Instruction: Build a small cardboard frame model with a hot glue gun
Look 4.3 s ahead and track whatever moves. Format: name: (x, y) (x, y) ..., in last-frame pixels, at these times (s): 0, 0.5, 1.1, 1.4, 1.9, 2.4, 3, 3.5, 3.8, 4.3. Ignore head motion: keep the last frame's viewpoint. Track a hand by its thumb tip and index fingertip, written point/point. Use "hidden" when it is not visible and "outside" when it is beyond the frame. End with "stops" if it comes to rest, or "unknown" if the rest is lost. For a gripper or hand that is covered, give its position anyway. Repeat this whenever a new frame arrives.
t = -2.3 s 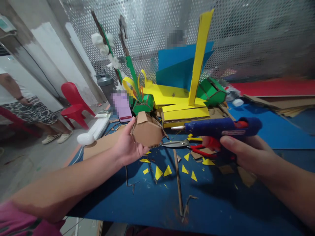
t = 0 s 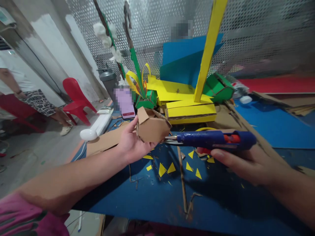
blue hot glue gun: (217, 140) (219, 134) (208, 134) (209, 132) (208, 136) (210, 134) (206, 136) (209, 133) stops
right hand: (205, 150)/(202, 151) (217, 141)/(202, 148) (210, 140)/(198, 155) (212, 137)/(202, 154) (207, 142)/(194, 155) (210, 140)/(199, 153) (206, 141)/(197, 155) (209, 139)/(196, 152) (209, 138)/(198, 150) (210, 140)/(202, 151)

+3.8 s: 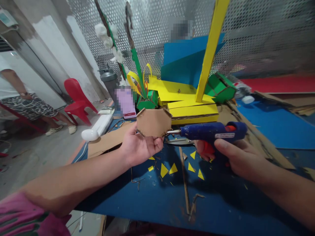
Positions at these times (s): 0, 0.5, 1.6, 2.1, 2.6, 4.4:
blue hot glue gun: (213, 133) (214, 134) hidden (221, 138) (220, 140) hidden

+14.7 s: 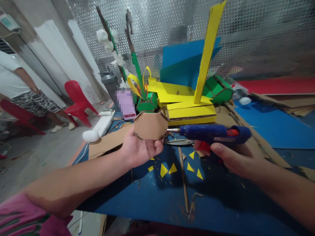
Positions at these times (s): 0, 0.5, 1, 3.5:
brown octagonal cardboard frame: (151, 126) (163, 134) (156, 137) (155, 137)
blue hot glue gun: (215, 135) (232, 120) (224, 116) (219, 135)
left hand: (145, 122)/(158, 122) (149, 124)/(161, 125) (146, 121)/(161, 127) (144, 123)/(162, 131)
right hand: (207, 144)/(195, 146) (207, 128)/(205, 133) (208, 123)/(204, 130) (208, 146)/(206, 148)

